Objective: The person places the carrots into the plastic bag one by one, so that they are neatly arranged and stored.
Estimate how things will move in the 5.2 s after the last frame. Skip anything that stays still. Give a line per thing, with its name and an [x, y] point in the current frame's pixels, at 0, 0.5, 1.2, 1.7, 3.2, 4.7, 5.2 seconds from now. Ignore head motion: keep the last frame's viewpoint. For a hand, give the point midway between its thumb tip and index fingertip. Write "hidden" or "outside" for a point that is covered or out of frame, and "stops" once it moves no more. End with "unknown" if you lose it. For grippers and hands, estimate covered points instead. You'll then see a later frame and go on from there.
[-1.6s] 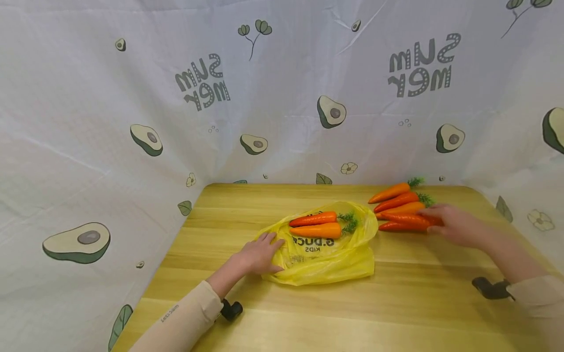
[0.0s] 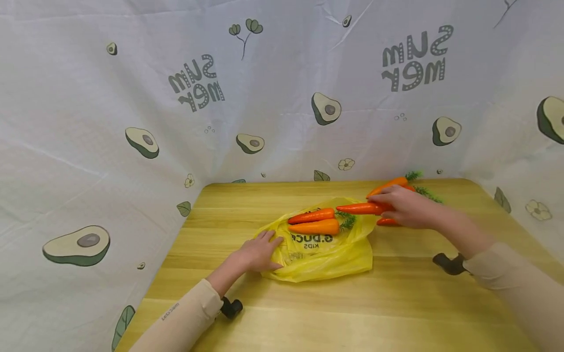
red-orange toy carrot: [365, 208] [344, 212] [322, 221] [314, 228] [317, 239] stops
right hand: [385, 211] [366, 214] [344, 224] [333, 231] [334, 241] [341, 221] [368, 206]

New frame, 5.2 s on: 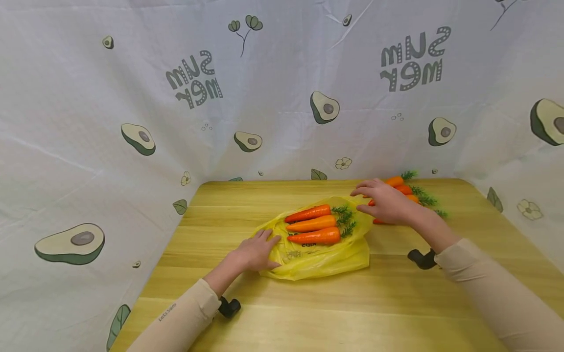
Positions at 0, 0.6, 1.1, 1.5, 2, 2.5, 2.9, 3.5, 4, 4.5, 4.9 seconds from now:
red-orange toy carrot: [379, 222] [379, 222] [379, 222] [379, 222] [379, 222] [398, 218] [398, 216] [399, 213] [397, 206] [394, 201] [376, 204]
right hand: [366, 205] [388, 202] [399, 206] [400, 211] [411, 213] [420, 215] [421, 217] [424, 214] [423, 209] [416, 204] [396, 207]

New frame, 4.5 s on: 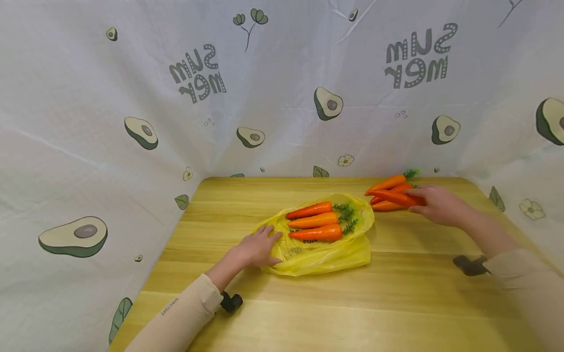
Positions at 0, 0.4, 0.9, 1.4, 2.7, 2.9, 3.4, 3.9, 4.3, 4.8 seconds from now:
red-orange toy carrot: [398, 198] [379, 200] [353, 206] [333, 215] [315, 243] [316, 245] stops
right hand: [419, 203] [398, 205] [373, 210] [354, 219] [335, 245] [336, 246] [340, 249] [337, 247] [340, 238] [357, 218]

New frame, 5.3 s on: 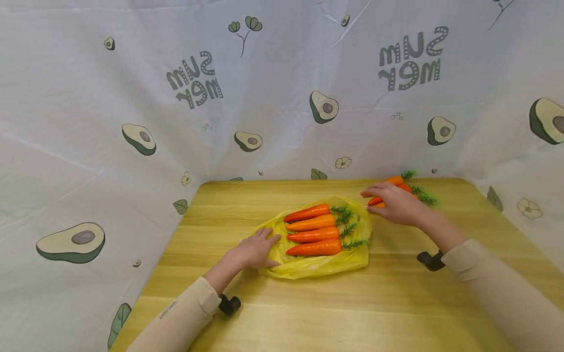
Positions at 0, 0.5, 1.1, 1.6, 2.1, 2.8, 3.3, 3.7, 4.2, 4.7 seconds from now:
light orange toy carrot: [394, 202] [394, 202] [394, 202] [386, 201] [384, 201] [384, 203] [382, 200] [382, 196] [378, 194] [365, 190]
right hand: [376, 205] [390, 200] [402, 199] [406, 202] [410, 206] [411, 207] [413, 206] [410, 202] [403, 200] [391, 198]

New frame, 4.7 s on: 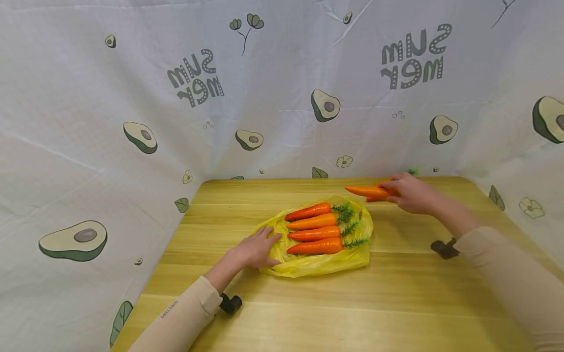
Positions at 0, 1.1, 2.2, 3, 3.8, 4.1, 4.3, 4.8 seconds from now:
light orange toy carrot: [371, 192] [341, 196] [316, 205] [310, 211] stops
right hand: [392, 197] [364, 199] [337, 206] [330, 210] [327, 209] [329, 204] [335, 198] [355, 187]

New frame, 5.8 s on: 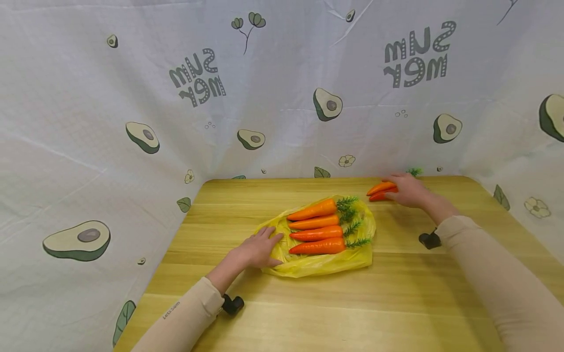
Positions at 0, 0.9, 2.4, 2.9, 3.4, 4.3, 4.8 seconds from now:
red-orange toy carrot: [380, 197] [382, 195] [384, 201] [384, 202] [388, 202] [396, 203] [396, 205]
right hand: [394, 188] [395, 194] [399, 199] [398, 199] [402, 200] [421, 202] [422, 203]

